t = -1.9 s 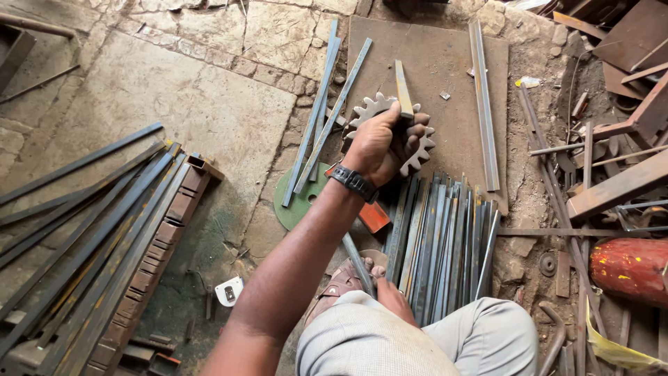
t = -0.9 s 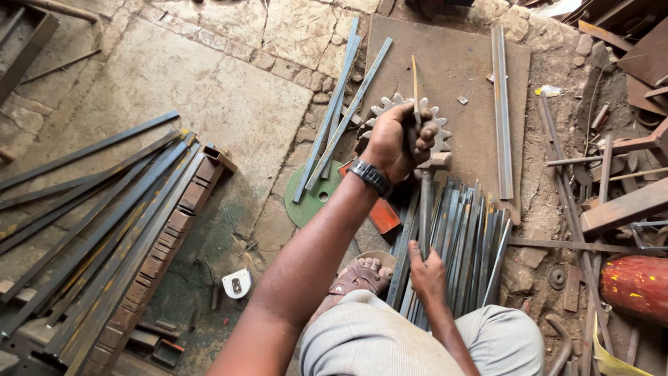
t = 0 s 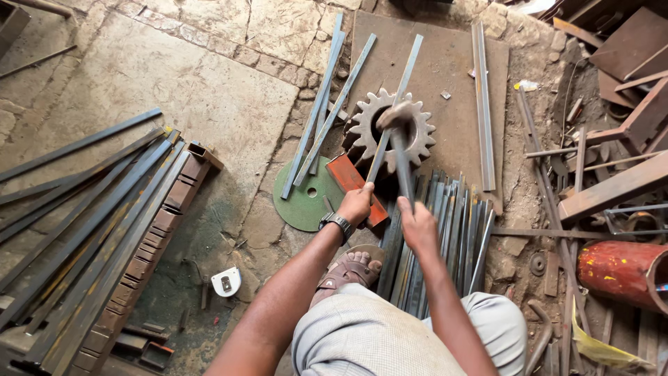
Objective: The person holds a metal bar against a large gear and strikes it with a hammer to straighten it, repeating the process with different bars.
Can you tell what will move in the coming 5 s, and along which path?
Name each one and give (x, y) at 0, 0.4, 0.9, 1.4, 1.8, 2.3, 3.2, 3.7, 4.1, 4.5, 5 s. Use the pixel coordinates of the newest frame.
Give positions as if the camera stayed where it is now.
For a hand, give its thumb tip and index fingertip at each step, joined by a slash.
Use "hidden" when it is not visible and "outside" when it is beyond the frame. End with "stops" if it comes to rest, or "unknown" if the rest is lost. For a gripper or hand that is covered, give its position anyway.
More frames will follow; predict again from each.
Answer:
flat steel bar: (395, 111) (387, 133) (396, 127) (410, 92) (410, 101) (393, 124) (405, 96) (401, 96) (390, 120) (391, 124) (401, 90)
steel-handled hammer: (401, 159) (438, 138) (429, 185) (417, 191) (418, 187) (458, 166) (420, 189) (415, 184) (433, 164) (412, 125) (420, 182)
left hand: (371, 181)/(372, 202) (357, 206)/(359, 227) (370, 199)/(362, 208) (404, 92)/(417, 105) (406, 107)/(414, 131) (364, 195)/(366, 214) (400, 97)/(411, 109) (396, 108)/(407, 122) (359, 190)/(354, 203) (363, 191)/(359, 204) (394, 95)/(406, 111)
right hand: (407, 195)/(409, 212) (422, 189)/(417, 205) (421, 222)/(421, 240) (407, 220)/(411, 237) (407, 222)/(405, 240) (428, 216)/(420, 228) (407, 221)/(412, 237) (401, 218)/(404, 233) (421, 205)/(416, 224) (409, 159)/(409, 182) (410, 207)/(410, 229)

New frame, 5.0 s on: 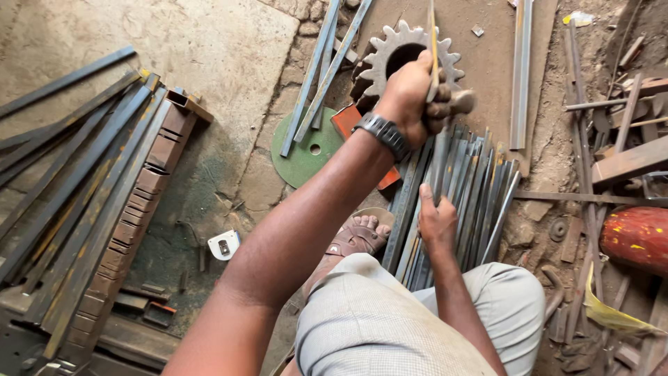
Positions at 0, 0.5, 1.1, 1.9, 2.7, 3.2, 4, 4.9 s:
flat steel bar: (433, 47) (435, 50) (402, 93) (438, 49) (400, 87) (380, 134) (428, 50) (391, 114)
steel-handled hammer: (440, 157) (437, 161) (501, 108) (438, 161) (441, 152) (446, 80) (434, 163) (459, 149)
left hand: (423, 53)/(438, 76) (430, 43)/(444, 81) (359, 183)/(359, 207) (433, 53)/(452, 75) (353, 170)/(354, 195) (328, 225)/(328, 243) (419, 52)/(437, 74) (336, 204)/(331, 220)
right hand: (427, 186)/(423, 210) (420, 189)/(420, 211) (456, 168)/(442, 179) (421, 190)/(423, 212) (426, 191)/(425, 213) (433, 130)/(430, 153) (413, 195)/(419, 213) (443, 194)/(435, 210)

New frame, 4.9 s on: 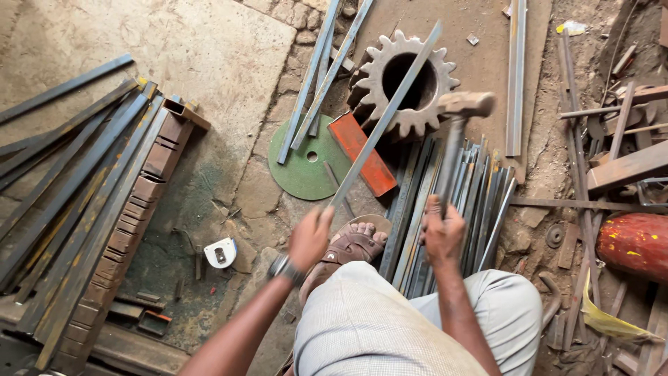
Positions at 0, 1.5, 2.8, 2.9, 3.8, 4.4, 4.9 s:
flat steel bar: (384, 119) (332, 188) (355, 165) (352, 163) (352, 171) stops
steel-handled hammer: (451, 155) (451, 146) (457, 123) (452, 113) (436, 147) (410, 145) (416, 152)
left hand: (328, 209)/(324, 224) (272, 278)/(266, 288) (326, 210)/(320, 217) (326, 213)/(318, 218) (325, 217)/(319, 231) stops
right hand: (434, 199)/(427, 215) (435, 199)/(458, 164) (472, 147)/(465, 120) (474, 150)/(466, 126) (424, 204)/(448, 172) (411, 198)/(431, 166) (410, 201)/(433, 167)

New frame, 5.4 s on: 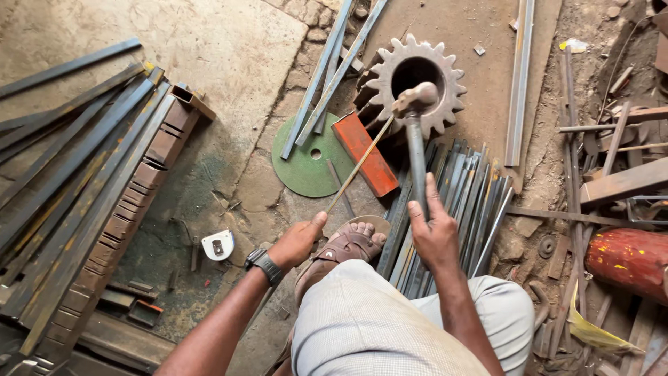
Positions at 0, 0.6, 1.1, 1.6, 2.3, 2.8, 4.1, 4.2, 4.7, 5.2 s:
flat steel bar: (353, 174) (368, 46) (343, 99) (344, 186) (340, 198) (341, 198) (444, 36) (444, 33) (440, 30) (440, 29)
steel-handled hammer: (416, 155) (431, 170) (428, 173) (431, 168) (428, 131) (421, 144) (430, 172) (430, 172) (427, 174) (424, 177)
left hand: (323, 215)/(316, 245) (311, 89)/(338, 88) (307, 204)/(305, 194) (287, 275)/(291, 301) (280, 285)/(293, 313) (277, 280)/(289, 307) (439, 43)/(454, 64) (439, 38)/(454, 58) (422, 31)/(473, 49) (422, 28)/(471, 39)
right hand: (415, 205)/(433, 177) (421, 211)/(444, 183) (416, 216)/(441, 188) (419, 219)/(441, 197) (424, 184)/(440, 157) (413, 197)/(435, 167) (416, 214)/(440, 190) (415, 213)/(440, 190) (412, 214)/(438, 192) (408, 213)/(435, 192)

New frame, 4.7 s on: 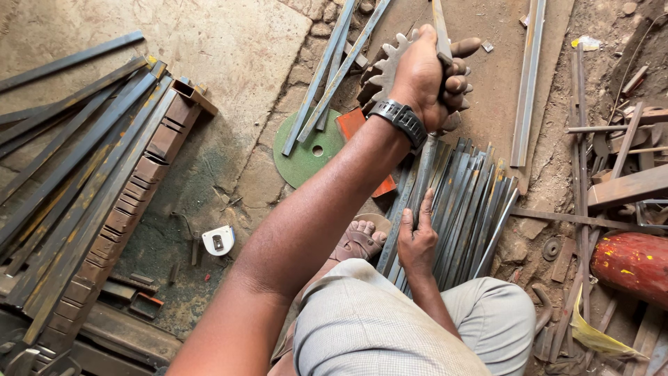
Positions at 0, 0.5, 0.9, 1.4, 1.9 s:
flat steel bar: (440, 26) (441, 24) (417, 65) (324, 62) (326, 79)
steel-handled hammer: (424, 172) (420, 175) (421, 176) (346, 207) (348, 219)
left hand: (422, 27)/(473, 46) (422, 23)/(472, 36) (394, 96)/(406, 101) (308, 121)/(302, 132) (304, 185)/(300, 175)
right hand: (408, 213)/(434, 191) (403, 212)/(431, 191) (399, 232)/(428, 208) (370, 252)/(371, 229) (368, 188)/(389, 167)

